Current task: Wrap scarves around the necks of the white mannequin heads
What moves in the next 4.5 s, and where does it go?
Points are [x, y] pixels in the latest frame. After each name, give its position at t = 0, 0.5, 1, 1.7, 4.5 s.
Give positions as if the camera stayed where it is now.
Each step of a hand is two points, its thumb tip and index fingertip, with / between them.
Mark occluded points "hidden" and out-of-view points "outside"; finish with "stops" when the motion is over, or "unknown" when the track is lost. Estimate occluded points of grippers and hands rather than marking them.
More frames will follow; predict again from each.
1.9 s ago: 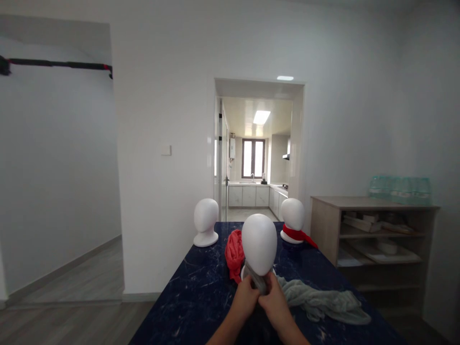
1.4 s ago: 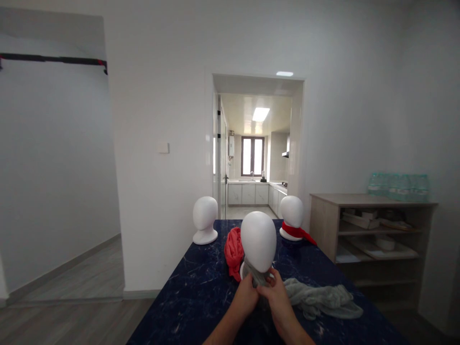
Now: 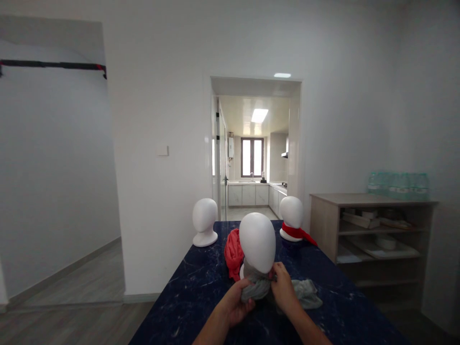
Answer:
grey scarf: [264, 288] [265, 291] [277, 303] [291, 275] [303, 253]
white mannequin head: [257, 245] [257, 245] [257, 245] [257, 245] [307, 233]
right hand: [274, 283]/[270, 277] [272, 310]/[262, 291] [296, 323]/[294, 315] [334, 272]/[329, 269] [307, 252]/[313, 247]

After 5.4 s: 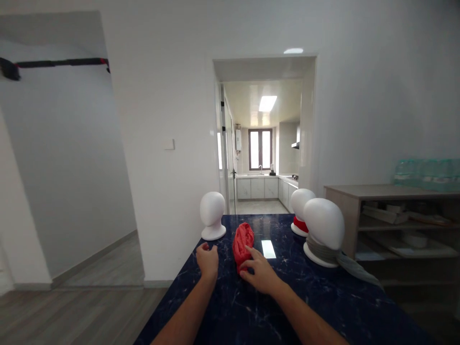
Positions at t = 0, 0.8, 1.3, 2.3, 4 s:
white mannequin head: [212, 214] [213, 211] [215, 209] [276, 248] [266, 258]
left hand: [214, 244]/[207, 242] [219, 226]/[205, 221] [222, 225]/[216, 223] [258, 275]/[253, 251] [239, 268]/[243, 258]
right hand: [243, 275]/[242, 269] [251, 259]/[251, 261] [254, 254]/[250, 245] [271, 271]/[278, 245] [288, 271]/[283, 250]

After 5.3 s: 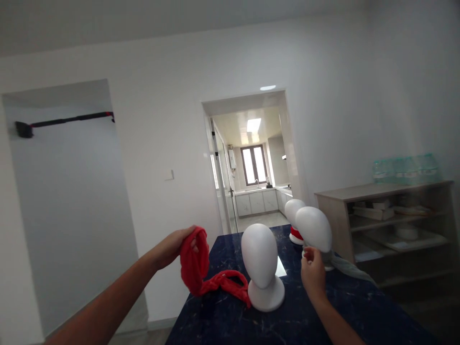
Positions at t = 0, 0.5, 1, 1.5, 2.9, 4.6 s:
red scarf: hidden [217, 275] [246, 260] [282, 250] [265, 251] [290, 269]
right hand: [304, 258]/[304, 250] [247, 240]/[252, 215] [252, 278]/[236, 276] [295, 257]/[281, 276] [284, 303]/[272, 292] unknown

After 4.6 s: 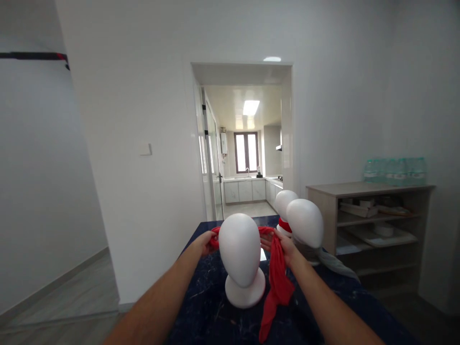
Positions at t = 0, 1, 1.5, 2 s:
red scarf: [276, 264] [266, 294] [250, 302] [244, 308]
left hand: [222, 229]/[223, 233] [235, 286]/[234, 279] [236, 284]/[240, 280] unknown

